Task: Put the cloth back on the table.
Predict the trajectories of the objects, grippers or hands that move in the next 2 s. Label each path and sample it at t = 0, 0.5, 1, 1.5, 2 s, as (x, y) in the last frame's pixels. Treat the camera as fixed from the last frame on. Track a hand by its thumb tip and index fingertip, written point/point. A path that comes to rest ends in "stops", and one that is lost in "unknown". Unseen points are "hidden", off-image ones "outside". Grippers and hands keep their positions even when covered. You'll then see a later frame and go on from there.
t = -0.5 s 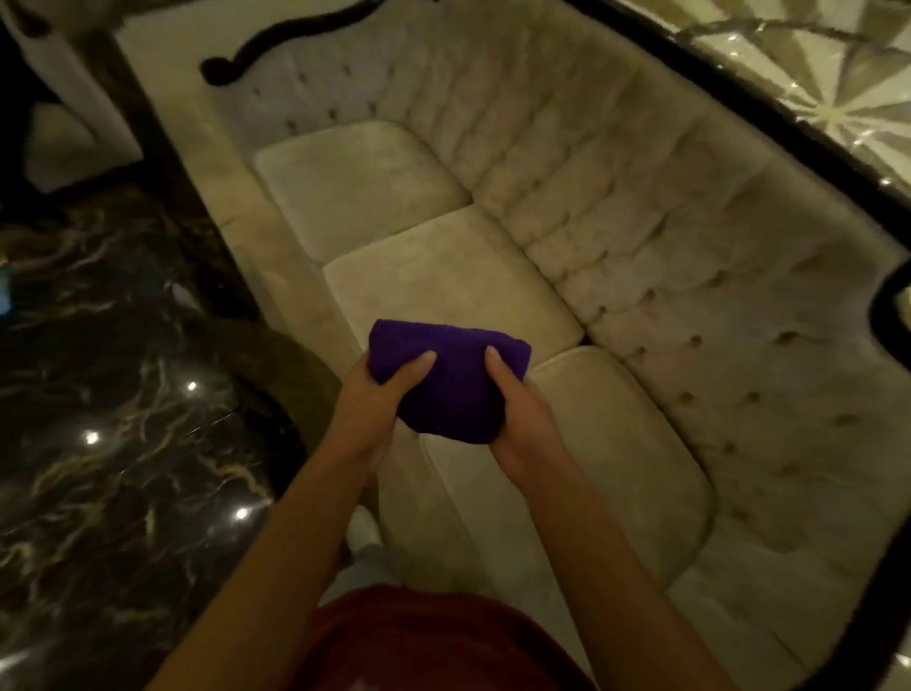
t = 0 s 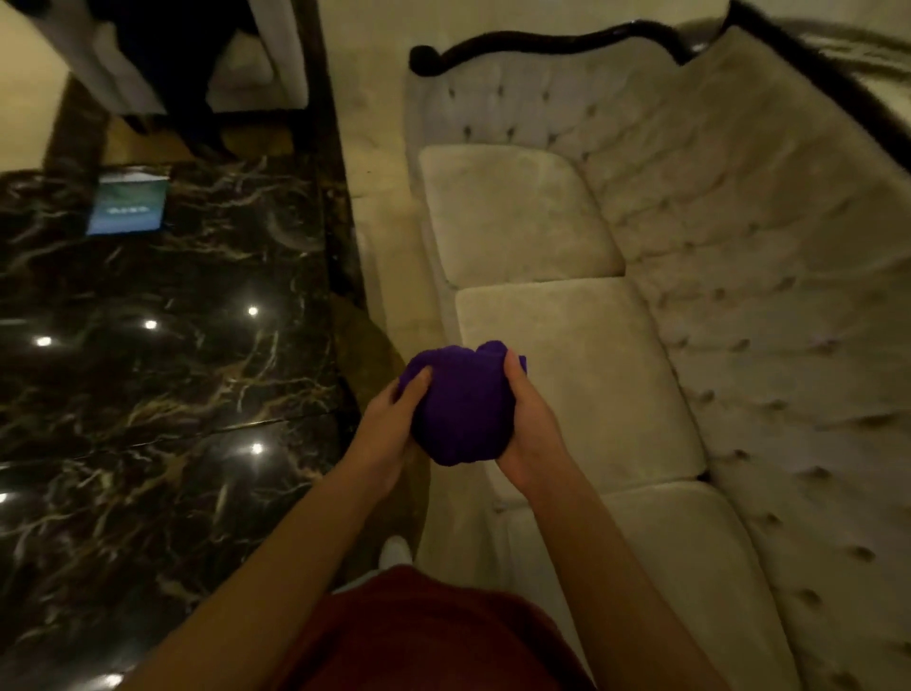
purple cloth: (463, 403) (295, 321) (206, 383) (252, 410) (283, 419)
left hand: (429, 370)/(428, 364) (258, 297)/(272, 314) (195, 396)/(182, 408) (239, 425)/(230, 440) (278, 435)/(270, 448)
right hand: (506, 356)/(477, 365) (273, 280)/(282, 307) (194, 369)/(200, 365) (233, 396)/(241, 396) (273, 405)/(277, 401)

